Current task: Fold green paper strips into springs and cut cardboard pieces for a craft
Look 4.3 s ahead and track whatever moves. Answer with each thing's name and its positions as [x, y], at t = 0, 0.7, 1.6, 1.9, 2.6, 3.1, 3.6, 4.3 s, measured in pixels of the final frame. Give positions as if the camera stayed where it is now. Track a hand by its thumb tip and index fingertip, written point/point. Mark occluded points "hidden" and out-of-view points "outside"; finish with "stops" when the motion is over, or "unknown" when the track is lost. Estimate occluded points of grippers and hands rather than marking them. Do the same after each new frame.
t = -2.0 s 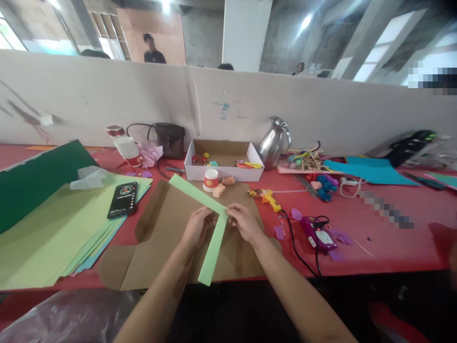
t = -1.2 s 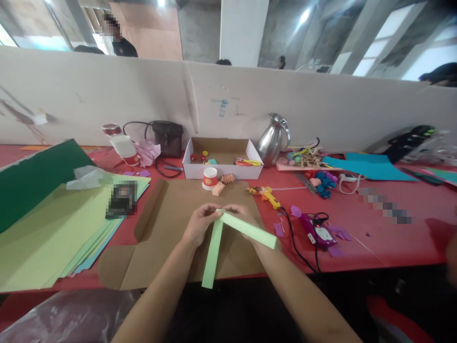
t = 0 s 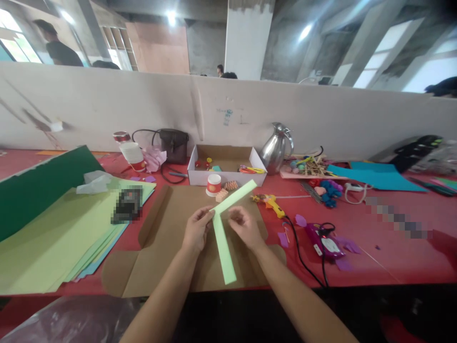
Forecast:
folded green paper strips: [217, 212] [224, 213] [221, 216] [221, 216] [219, 218] [225, 222] [227, 216] [225, 215]
left hand: [215, 211]/[213, 208] [222, 215]/[222, 213] [221, 216]/[221, 215] [220, 215]/[219, 214] [219, 214]/[220, 212] [224, 219]/[217, 205] [226, 222]/[225, 222] [220, 212]/[218, 211]

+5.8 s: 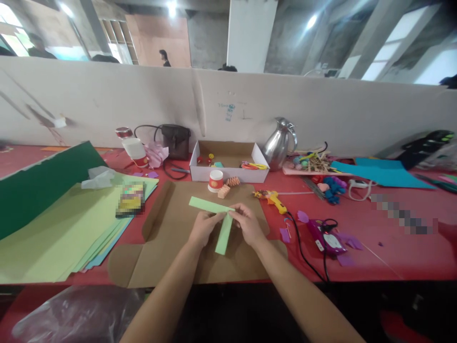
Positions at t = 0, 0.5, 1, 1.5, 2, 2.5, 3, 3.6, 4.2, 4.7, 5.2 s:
left hand: [226, 213]/[226, 215] [227, 216]/[228, 205] [222, 212]/[220, 210] [221, 211]/[221, 209] [225, 212]/[222, 207] [219, 206]/[223, 202] [235, 218]/[227, 201] [220, 208]/[221, 207] [220, 208]/[220, 209] [223, 212]/[220, 207] [219, 207]/[220, 204]
right hand: [229, 212]/[230, 211] [233, 208]/[233, 204] [227, 212]/[226, 208] [227, 212]/[227, 209] [227, 212]/[229, 210] [234, 206]/[235, 203] [231, 207]/[230, 200] [228, 211]/[229, 208] [229, 211]/[228, 210] [226, 213]/[228, 211] [227, 213]/[228, 205]

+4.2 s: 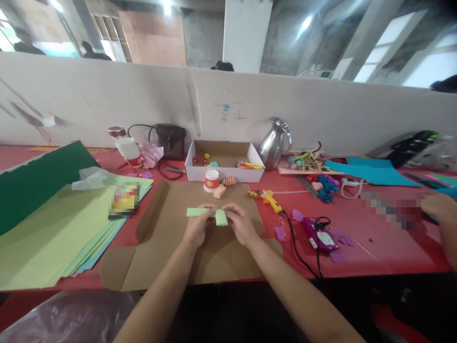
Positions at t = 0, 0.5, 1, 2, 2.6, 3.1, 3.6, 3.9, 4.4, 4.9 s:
left hand: [215, 208]/[216, 209] [218, 212]/[215, 207] [214, 207]/[215, 204] [219, 210]/[216, 208] [222, 214]/[221, 214] [223, 217]/[222, 212] [218, 213]/[220, 214] [222, 216]/[221, 214] stops

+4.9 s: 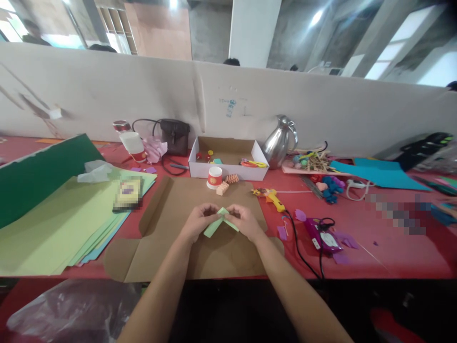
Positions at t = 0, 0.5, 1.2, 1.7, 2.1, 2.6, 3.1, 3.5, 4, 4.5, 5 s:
left hand: [222, 215]/[221, 211] [218, 207]/[216, 203] [221, 210]/[219, 206] [221, 208]/[219, 209] [222, 210]/[220, 207] [223, 211]/[222, 211] [223, 212]/[221, 211] [220, 209]/[219, 208] [221, 211]/[220, 208] stops
right hand: [223, 215]/[223, 215] [229, 216]/[221, 211] [223, 214]/[224, 208] [223, 211]/[228, 208] [225, 208]/[226, 204] [224, 213]/[224, 211] [223, 214]/[225, 212] [225, 212]/[224, 207] [227, 211]/[225, 211] [225, 214]/[228, 213] [226, 212]/[225, 207]

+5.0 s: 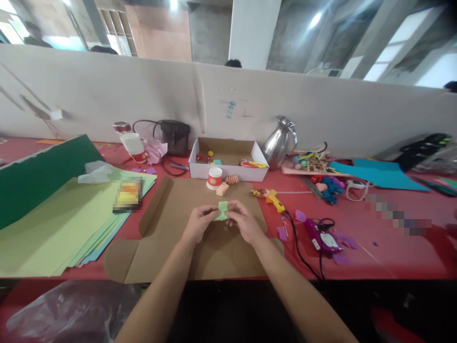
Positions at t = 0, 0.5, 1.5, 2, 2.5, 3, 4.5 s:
right hand: [226, 213]/[226, 207] [226, 213]/[226, 209] [227, 212]/[225, 209] [223, 214]/[224, 210] [221, 214]/[220, 215] [225, 209]/[221, 212] [228, 206]/[225, 211]

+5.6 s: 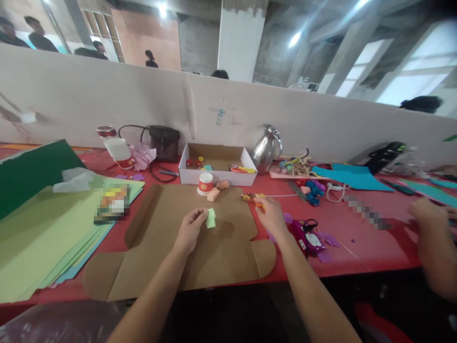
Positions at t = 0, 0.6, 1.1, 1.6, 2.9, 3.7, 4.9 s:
yellow hot glue gun: [260, 200] [260, 200] [260, 201] [248, 207] [234, 211] [254, 203] [254, 203]
right hand: [257, 208]/[252, 204] [216, 220]/[209, 221] [257, 207]/[259, 203] [248, 213]/[243, 204] [237, 219]/[239, 212] [218, 220]/[212, 223] [214, 217]/[214, 213]

